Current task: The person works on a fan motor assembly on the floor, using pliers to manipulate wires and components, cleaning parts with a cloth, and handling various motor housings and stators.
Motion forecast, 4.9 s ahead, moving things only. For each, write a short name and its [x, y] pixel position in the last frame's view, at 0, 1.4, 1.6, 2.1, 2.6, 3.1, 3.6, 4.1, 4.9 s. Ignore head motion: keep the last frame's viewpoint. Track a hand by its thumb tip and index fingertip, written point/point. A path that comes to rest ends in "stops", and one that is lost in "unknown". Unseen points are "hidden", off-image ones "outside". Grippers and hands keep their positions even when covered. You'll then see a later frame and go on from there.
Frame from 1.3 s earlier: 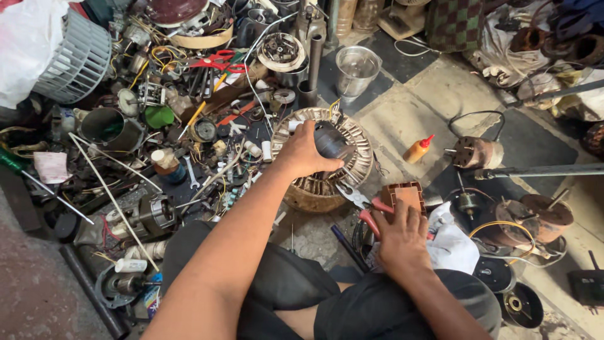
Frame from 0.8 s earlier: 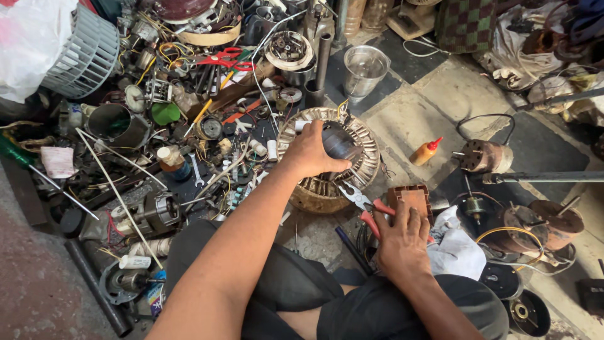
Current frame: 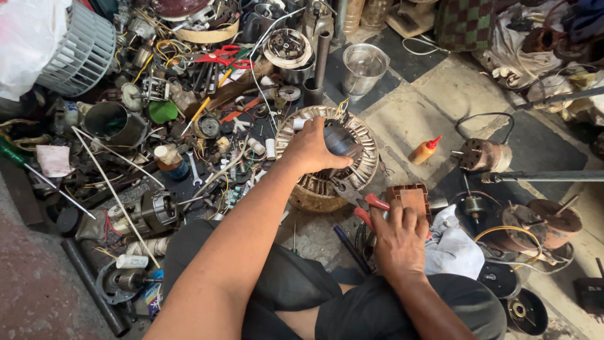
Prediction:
red-handled pliers: [359, 201] [317, 250] [316, 255] stops
left hand: [347, 165]/[319, 119] [353, 161]/[315, 122] [353, 164]/[314, 124] [352, 165]/[313, 122] [353, 168]/[311, 123] [351, 171]/[313, 129] [351, 172]/[312, 130] [349, 176]/[313, 128] [348, 173]/[313, 122]
right hand: [381, 229]/[374, 205] [329, 259]/[331, 233] [377, 179]/[368, 187] [364, 169]/[357, 178] [367, 174]/[369, 174] [366, 182]/[367, 173] [367, 168]/[365, 181] [365, 167]/[364, 176] [364, 167]/[364, 167]

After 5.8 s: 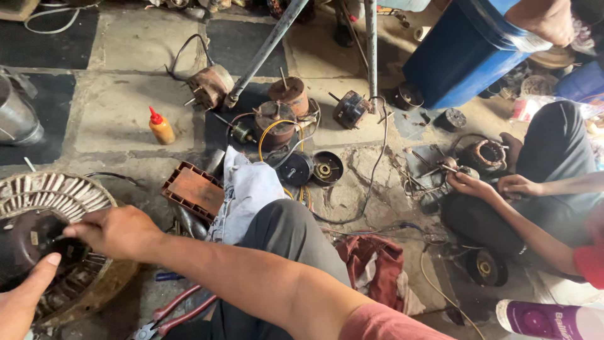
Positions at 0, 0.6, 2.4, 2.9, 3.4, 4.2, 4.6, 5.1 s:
dark cylindrical fan motor: [28, 244] [6, 262] hidden hidden hidden [0, 241] outside [5, 256]
white patterned cloth: [245, 194] [245, 194] [221, 192] [192, 207] [197, 234] [194, 246] [199, 237] [203, 247]
left hand: [58, 256]/[48, 251] [58, 265]/outside [74, 241]/[73, 235] [81, 226]/[77, 214] [82, 238]/[88, 215] [68, 242]/[80, 233] [84, 225]/[83, 218] outside
right hand: [67, 235]/[80, 234] [84, 229]/[95, 224] [198, 229]/[190, 196] [164, 240]/[171, 227] [173, 261]/[169, 245] [174, 269]/[168, 253] [182, 267]/[179, 251] [202, 264]/[196, 246]

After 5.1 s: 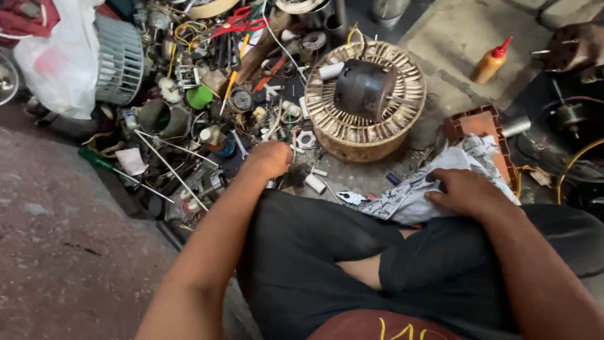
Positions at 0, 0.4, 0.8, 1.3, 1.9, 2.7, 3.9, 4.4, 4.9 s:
white patterned cloth: [436, 184] [431, 185] [444, 178] [444, 178] [444, 178] [439, 176] [403, 194] stops
left hand: [286, 163]/[289, 161] [284, 167]/[287, 165] [304, 167]/[302, 165] [399, 129]/[403, 107] [356, 94]/[368, 86] [384, 95]/[387, 91] [362, 49]/[350, 53] [355, 50]/[350, 45] [361, 52]/[346, 20]
right hand: [428, 197]/[430, 178] [424, 195]/[427, 180] [414, 192]/[414, 166] outside outside [400, 207]/[395, 174] [404, 111]/[418, 86] [396, 100]/[395, 123] [394, 106]/[397, 101]

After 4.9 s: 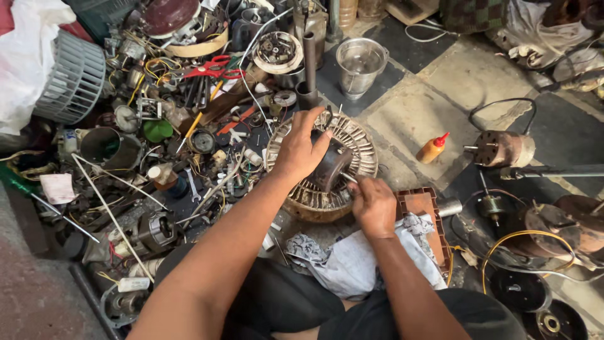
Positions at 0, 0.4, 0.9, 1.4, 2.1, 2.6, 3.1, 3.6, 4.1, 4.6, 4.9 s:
dark cylindrical fan motor: [329, 162] [330, 163] [321, 157] [319, 155] [316, 157] [314, 156] [316, 156] [317, 156] [314, 156] stops
left hand: [329, 133]/[320, 105] [331, 132]/[319, 103] [333, 182]/[292, 134] [335, 187]/[290, 137] [333, 188]/[289, 141] stops
right hand: [353, 182]/[356, 178] [358, 170]/[354, 188] [352, 182]/[356, 179] [369, 173]/[354, 195] [349, 184]/[352, 176] [362, 176]/[363, 181] [362, 174]/[358, 195] [365, 175]/[354, 196] [350, 187]/[354, 178] [366, 173]/[357, 189] [343, 189]/[357, 176]

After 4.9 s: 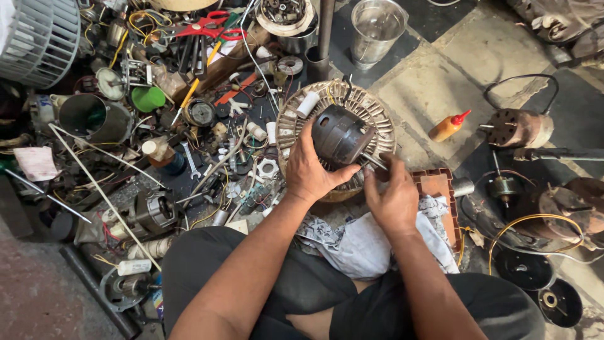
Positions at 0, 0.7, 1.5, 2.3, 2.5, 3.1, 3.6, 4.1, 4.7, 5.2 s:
dark cylindrical fan motor: [341, 135] [341, 136] [343, 136] [341, 136] [341, 136] [340, 137] [340, 135] [340, 137] [347, 143] [354, 138]
right hand: [370, 170]/[385, 156] [386, 159]/[374, 181] [381, 159]/[376, 174] [392, 155]/[380, 172] [373, 170]/[382, 160] [393, 154]/[375, 176] [375, 160]/[372, 169] [373, 164]/[379, 163] [375, 156]/[365, 170] [375, 165]/[375, 157]

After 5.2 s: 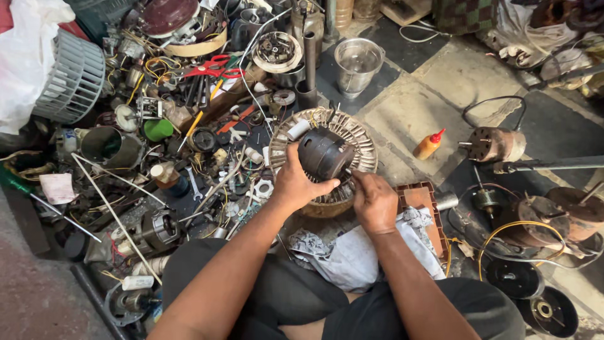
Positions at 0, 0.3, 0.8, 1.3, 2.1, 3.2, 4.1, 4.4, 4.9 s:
dark cylindrical fan motor: [325, 154] [325, 160] [340, 152] [340, 152] [335, 144] [333, 146] [325, 146] [335, 148] [336, 148]
red-handled pliers: hidden hidden hidden [361, 277] [405, 235] [394, 172] [403, 192] [381, 200] [377, 197]
white patterned cloth: [355, 253] [355, 253] [352, 250] [227, 228] [260, 214] stops
left hand: [336, 184]/[301, 143] [334, 187]/[299, 145] [344, 227]/[333, 200] [199, 178]/[175, 162] [346, 170]/[310, 121] [347, 172]/[311, 130] [348, 158]/[312, 129] [356, 155]/[309, 126] [360, 150]/[310, 122]
right hand: [357, 181]/[356, 173] [373, 179]/[366, 199] [352, 216]/[341, 216] [355, 265]/[355, 256] [431, 260]/[421, 249] [426, 197]/[413, 176] [426, 230]/[418, 195] [404, 226]/[397, 195] [402, 223]/[398, 198]

